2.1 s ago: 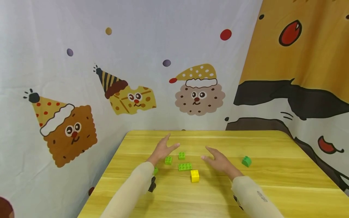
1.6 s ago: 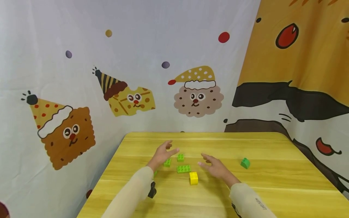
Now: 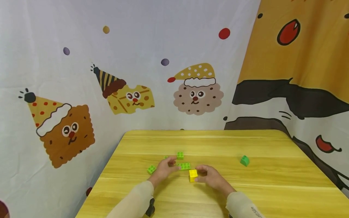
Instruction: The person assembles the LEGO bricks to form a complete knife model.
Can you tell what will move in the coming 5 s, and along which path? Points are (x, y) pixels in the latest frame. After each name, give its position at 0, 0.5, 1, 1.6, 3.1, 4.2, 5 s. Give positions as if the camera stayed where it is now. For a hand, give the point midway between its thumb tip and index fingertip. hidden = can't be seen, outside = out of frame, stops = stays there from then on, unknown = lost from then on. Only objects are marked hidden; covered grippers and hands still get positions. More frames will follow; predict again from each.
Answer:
yellow square brick: (193, 176) (193, 175) (196, 173) stops
long lime green brick: (184, 166) (184, 166) (184, 166) (184, 166) (187, 160) (195, 163) (198, 166)
left hand: (179, 163) (181, 166) (182, 166) (182, 167) (185, 161) (194, 164) (197, 169)

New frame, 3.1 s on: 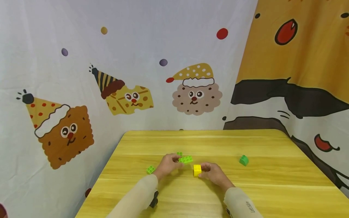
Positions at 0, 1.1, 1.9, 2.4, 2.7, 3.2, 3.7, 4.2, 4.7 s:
long lime green brick: (186, 160) (194, 163) (197, 166) stops
left hand: (184, 162) (193, 164) (196, 169) (195, 169) (195, 168) (195, 168) (195, 168) (195, 168) (190, 162)

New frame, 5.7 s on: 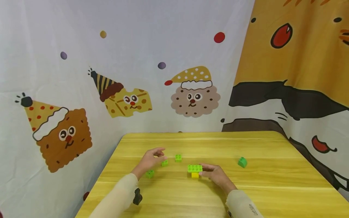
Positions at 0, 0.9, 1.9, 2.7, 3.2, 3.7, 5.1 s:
small lime green square brick: (150, 174) (150, 174) (150, 173) (151, 172) (152, 164) (157, 158) (176, 149)
left hand: (167, 153) (148, 165) (149, 173) (150, 173) (152, 165) (157, 160) (176, 151)

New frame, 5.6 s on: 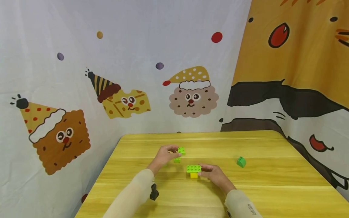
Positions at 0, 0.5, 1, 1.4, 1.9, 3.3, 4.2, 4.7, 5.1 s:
small lime green square brick: (181, 151) (188, 154) (192, 160) (193, 162) (194, 164) stops
left hand: (182, 152) (188, 155) (192, 160) (193, 164) (194, 166) (195, 167) (191, 162) (181, 152) (173, 148)

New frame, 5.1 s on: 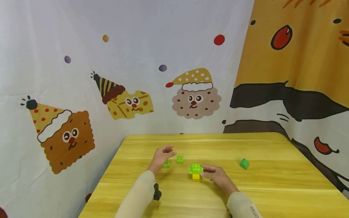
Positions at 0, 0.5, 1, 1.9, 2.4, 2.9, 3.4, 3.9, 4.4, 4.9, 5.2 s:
small lime green square brick: (166, 164) (166, 164) (166, 164) (166, 163) (166, 163) (166, 164) (166, 162) (166, 157) (170, 152) (178, 150) (182, 149)
left hand: (176, 149) (167, 153) (164, 158) (166, 163) (166, 164) (166, 165) (166, 163) (166, 158) (171, 153) (178, 150) (182, 151)

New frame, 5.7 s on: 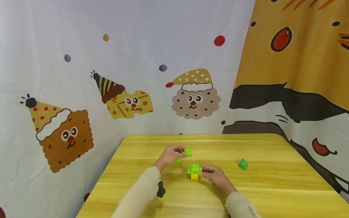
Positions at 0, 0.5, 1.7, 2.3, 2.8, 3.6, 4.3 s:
small lime green square brick: (188, 151) (191, 155) (194, 163) stops
left hand: (188, 153) (191, 156) (194, 164) (195, 164) (196, 165) (195, 166) (193, 163)

